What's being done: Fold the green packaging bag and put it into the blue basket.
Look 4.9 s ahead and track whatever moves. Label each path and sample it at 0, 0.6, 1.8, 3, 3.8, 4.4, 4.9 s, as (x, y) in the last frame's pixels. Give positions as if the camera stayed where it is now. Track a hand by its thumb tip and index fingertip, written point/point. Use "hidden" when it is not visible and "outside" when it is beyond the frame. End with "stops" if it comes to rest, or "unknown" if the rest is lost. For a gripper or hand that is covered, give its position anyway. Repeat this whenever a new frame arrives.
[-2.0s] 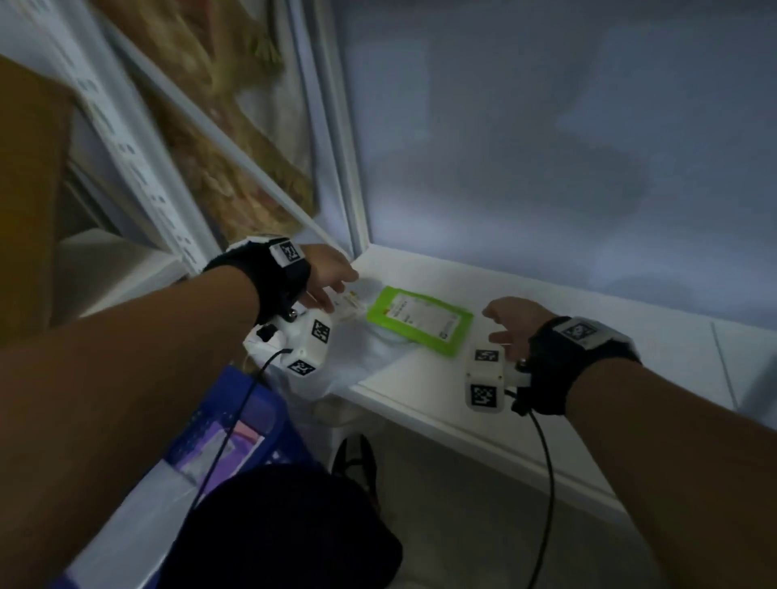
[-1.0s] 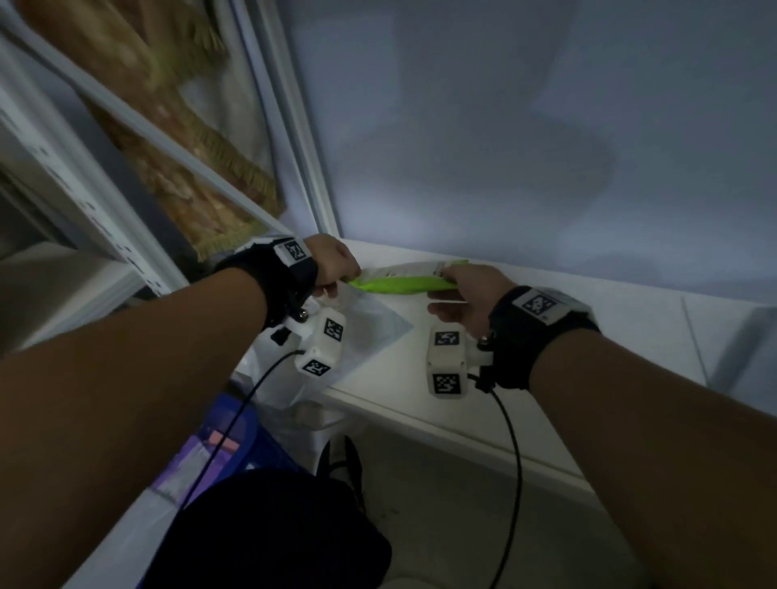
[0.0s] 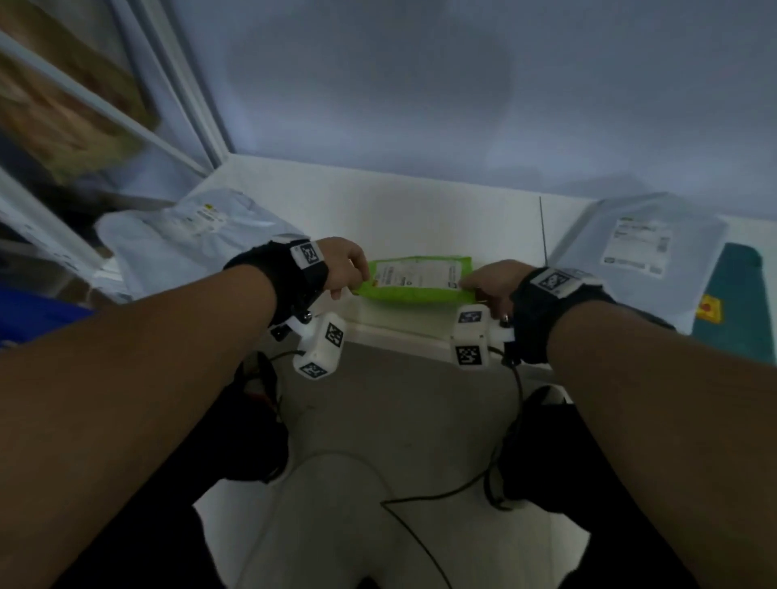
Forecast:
left hand: (360, 282)/(365, 281) (406, 279)/(403, 261) (413, 280)/(409, 254) (414, 291)/(393, 255) (399, 302)/(381, 263) (397, 300)/(384, 261) (376, 305)/(377, 265)
right hand: (460, 284)/(464, 291) (428, 265)/(441, 250) (418, 277)/(425, 255) (422, 285)/(426, 257) (415, 300)/(423, 261) (414, 301)/(422, 260) (445, 297)/(433, 251)

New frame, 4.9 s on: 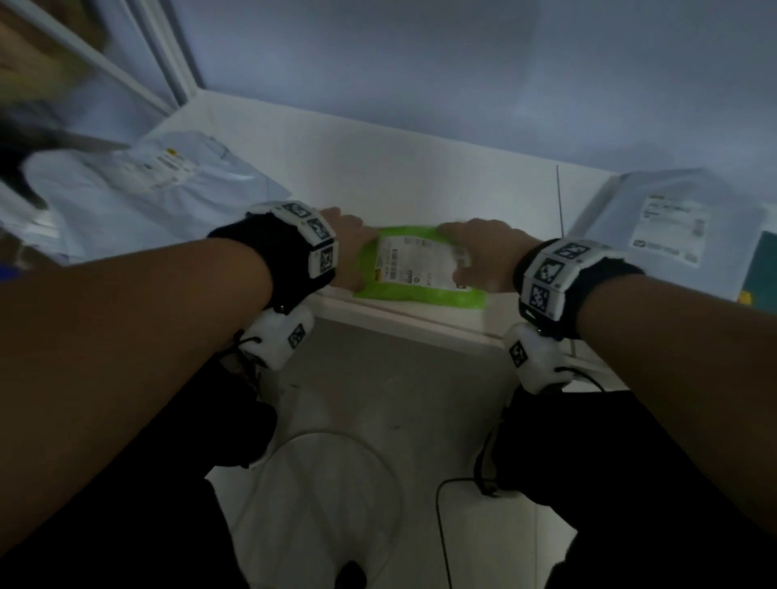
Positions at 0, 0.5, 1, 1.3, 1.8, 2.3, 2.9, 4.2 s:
green packaging bag: (419, 266) (420, 269) (420, 264) (429, 199) (425, 242) (420, 276) (413, 270) (412, 266)
left hand: (374, 282)/(376, 236) (394, 280)/(378, 230) (388, 250)/(384, 213) (383, 160)/(377, 158) (375, 245)/(372, 227) (403, 250)/(408, 223) (409, 264)/(409, 230) (411, 272)/(386, 230)
right hand: (454, 276)/(441, 222) (451, 276)/(456, 233) (464, 226)/(464, 221) (483, 181)/(486, 173) (448, 237)/(464, 226) (431, 245)/(432, 233) (421, 266)/(430, 234) (421, 273)/(437, 236)

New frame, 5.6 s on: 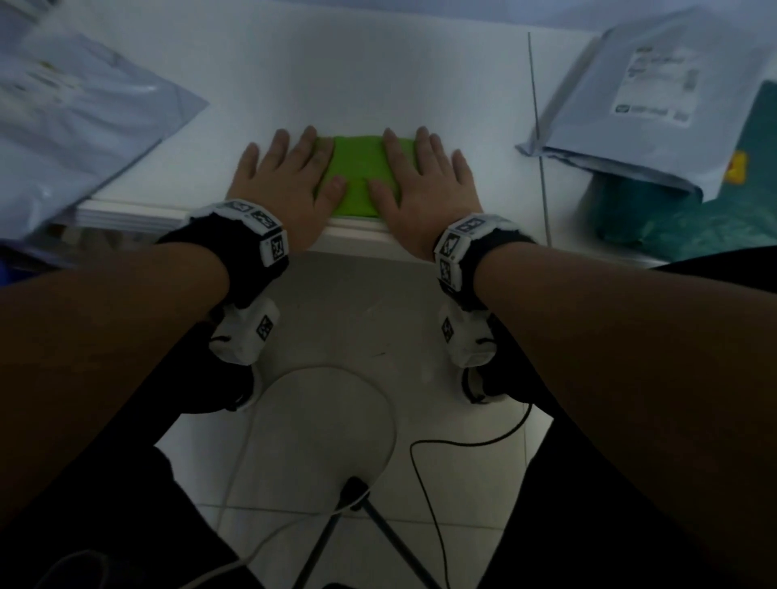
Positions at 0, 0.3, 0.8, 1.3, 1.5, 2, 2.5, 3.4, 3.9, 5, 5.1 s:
green packaging bag: (361, 175) (361, 175) (359, 176) (364, 176) (368, 177) (367, 177) (368, 176) (367, 173) (380, 185) (332, 92) (342, 102)
left hand: (342, 180)/(328, 140) (344, 182)/(329, 141) (341, 186)/(330, 141) (335, 188)/(331, 145) (333, 186)/(330, 142) (330, 182)/(330, 141) (331, 181)/(331, 141) (349, 201)/(332, 139) (351, 222)/(320, 149) outside outside
right hand: (374, 181)/(393, 130) (373, 181)/(392, 131) (373, 182)/(391, 131) (384, 190)/(418, 134) (384, 190)/(422, 134) (385, 190)/(424, 136) (386, 189)/(423, 136) (379, 196)/(419, 134) (413, 160)/(426, 173) (356, 2)/(386, 37) (362, 0)/(390, 32)

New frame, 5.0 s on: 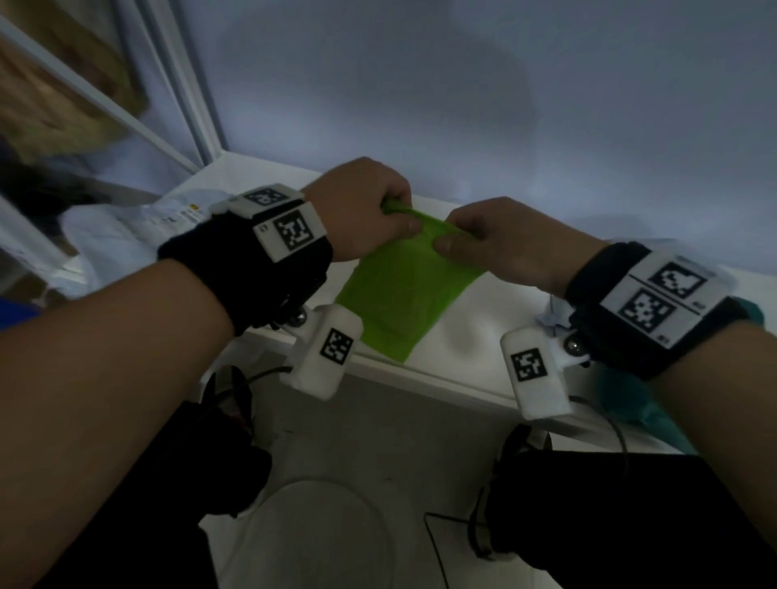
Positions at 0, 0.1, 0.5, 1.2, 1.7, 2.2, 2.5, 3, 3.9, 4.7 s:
green packaging bag: (408, 283) (413, 289) (412, 290) (413, 224) (418, 169) (421, 165) (414, 165) (417, 163) (405, 203) (408, 318)
left hand: (421, 219)/(404, 224) (420, 223)/(403, 229) (403, 226)/(390, 243) (378, 163)/(373, 184) (407, 210)/(380, 199) (410, 215)/(409, 234) (399, 216)/(399, 234) (420, 221)/(419, 231) (361, 163)/(362, 178) (365, 300)/(346, 311)
right hand: (435, 237)/(450, 258) (438, 235)/(454, 255) (443, 230)/(451, 244) (450, 256)/(439, 250) (452, 217)/(435, 197) (439, 215)/(433, 201) (434, 219)/(434, 205) (423, 224)/(429, 197) (450, 253)/(443, 250) (450, 307)/(465, 314)

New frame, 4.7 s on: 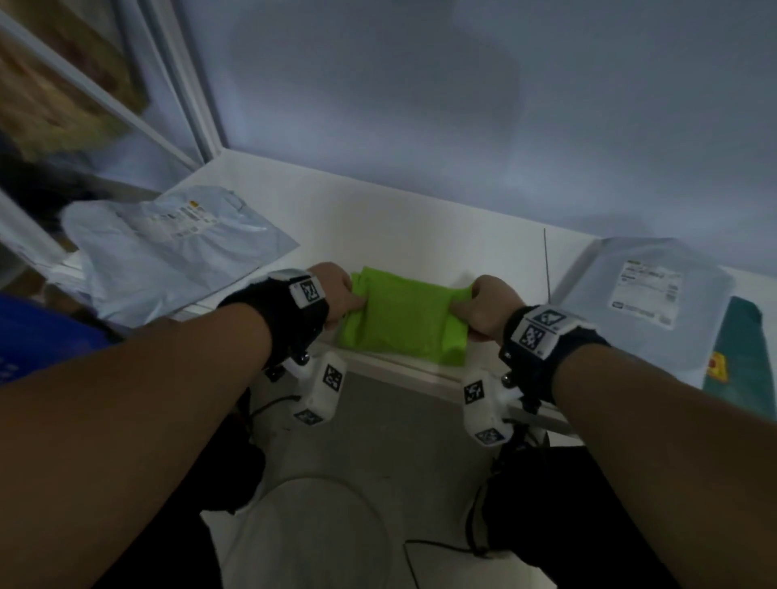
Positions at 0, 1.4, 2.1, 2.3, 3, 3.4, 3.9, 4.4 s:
green packaging bag: (406, 316) (405, 314) (407, 317) (405, 318) (395, 312) (388, 283) (241, 155) outside
left hand: (363, 298)/(345, 308) (406, 314)/(411, 289) (402, 321)/(385, 285) (398, 332)/(383, 286) (375, 328)/(374, 297) (359, 254)/(362, 255) (173, 116)/(167, 120) outside
right hand: (448, 305)/(463, 312) (414, 318)/(430, 294) (412, 322)/(439, 293) (412, 322)/(440, 285) (409, 331)/(426, 305) (418, 289)/(427, 289) (288, 116)/(292, 130) outside

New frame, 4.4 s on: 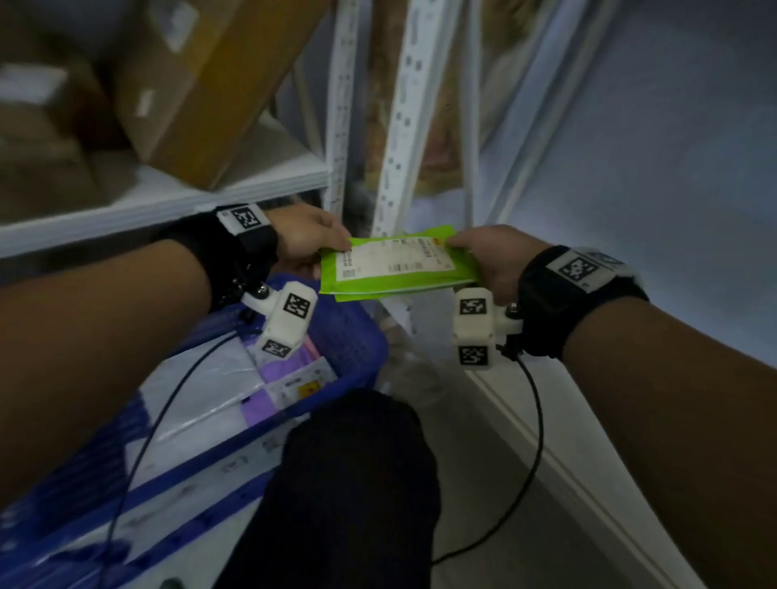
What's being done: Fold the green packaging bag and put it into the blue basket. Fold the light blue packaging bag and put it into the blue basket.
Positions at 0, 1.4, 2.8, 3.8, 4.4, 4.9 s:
green packaging bag: (395, 264) (305, 384) hidden hidden hidden hidden
left hand: (342, 248)/(343, 251) (276, 319)/(275, 327) outside outside outside outside
right hand: (450, 245)/(442, 253) (343, 298)/(339, 298) outside outside outside outside

